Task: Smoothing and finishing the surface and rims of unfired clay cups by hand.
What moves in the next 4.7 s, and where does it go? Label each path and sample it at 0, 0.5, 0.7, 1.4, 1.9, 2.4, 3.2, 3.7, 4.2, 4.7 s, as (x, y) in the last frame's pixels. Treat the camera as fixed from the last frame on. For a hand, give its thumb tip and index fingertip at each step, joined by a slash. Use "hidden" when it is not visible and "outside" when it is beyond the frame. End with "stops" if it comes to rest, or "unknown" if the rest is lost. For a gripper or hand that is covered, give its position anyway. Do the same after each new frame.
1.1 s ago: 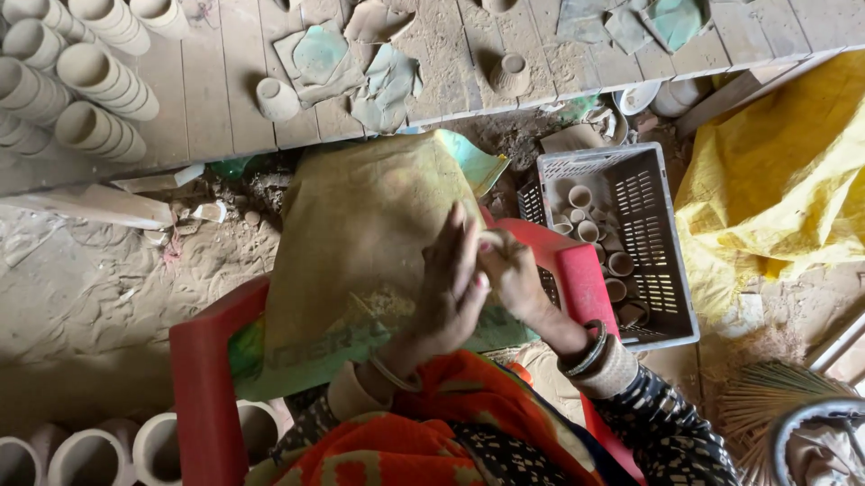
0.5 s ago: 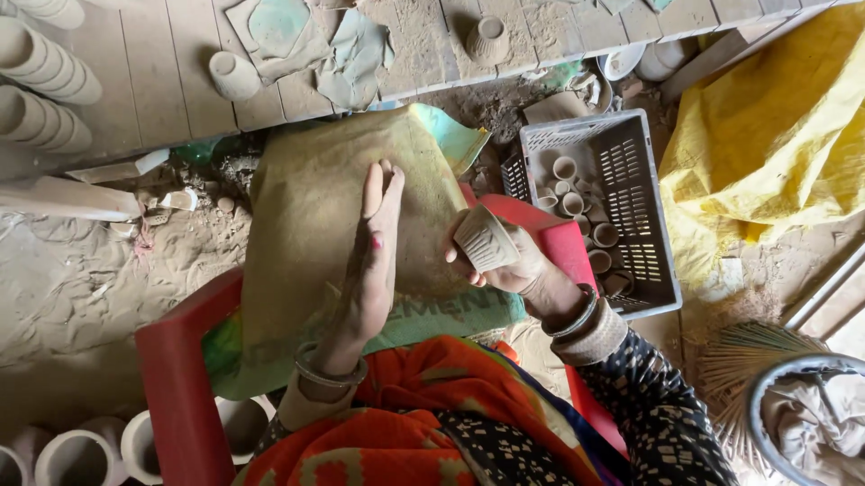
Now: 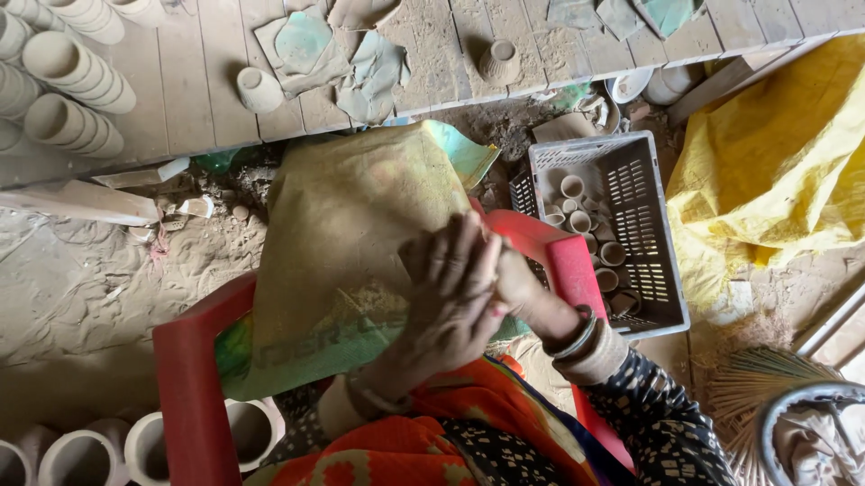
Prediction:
small ribbed clay cup: (492, 267) (480, 251) (463, 275) (463, 282) (496, 254) (454, 258) (452, 243) (450, 257) (435, 268) (462, 239)
left hand: (483, 281)/(469, 222) (480, 257)/(466, 202) (446, 237)/(445, 188) (439, 220)/(437, 182) (378, 248)/(409, 189) (378, 236)/(414, 192) (372, 243)/(409, 198) (372, 236)/(412, 200) (392, 231)/(429, 220) (374, 265)/(396, 202)
right hand: (485, 230)/(452, 229) (474, 254)/(459, 247) (463, 263)/(459, 269) (480, 269)/(465, 262) (487, 250)/(468, 252) (483, 274)/(450, 228) (464, 259)/(459, 222) (493, 231)/(447, 258) (439, 293)/(437, 251) (484, 261)/(478, 241)

